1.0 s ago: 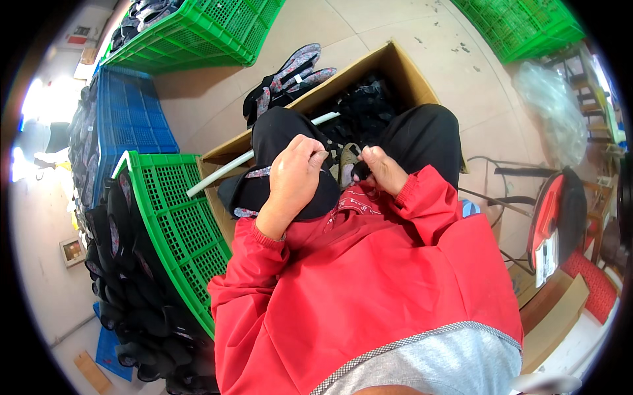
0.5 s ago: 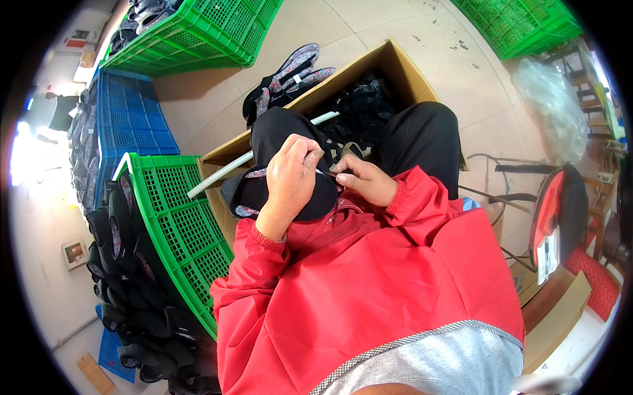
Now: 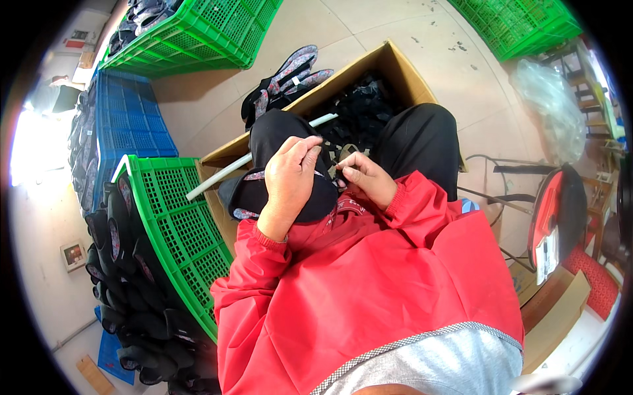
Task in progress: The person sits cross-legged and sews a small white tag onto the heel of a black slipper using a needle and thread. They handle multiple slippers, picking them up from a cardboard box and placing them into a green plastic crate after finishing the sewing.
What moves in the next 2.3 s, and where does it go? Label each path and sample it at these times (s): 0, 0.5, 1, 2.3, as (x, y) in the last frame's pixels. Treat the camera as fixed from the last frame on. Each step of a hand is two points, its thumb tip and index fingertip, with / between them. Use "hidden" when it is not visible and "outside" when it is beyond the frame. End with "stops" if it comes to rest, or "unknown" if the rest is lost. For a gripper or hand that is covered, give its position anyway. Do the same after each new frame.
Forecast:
black slipper with floral lining: (261, 193) (287, 192) (281, 198) (282, 200)
small thread snips: (333, 173) (346, 179) (341, 189) (335, 191)
left hand: (317, 150)/(317, 144) (293, 182)/(296, 173) (323, 216)/(304, 182) (325, 216)/(319, 204)
right hand: (342, 172)/(339, 170) (329, 201)/(332, 184) (339, 196)/(330, 191) (339, 194)/(339, 193)

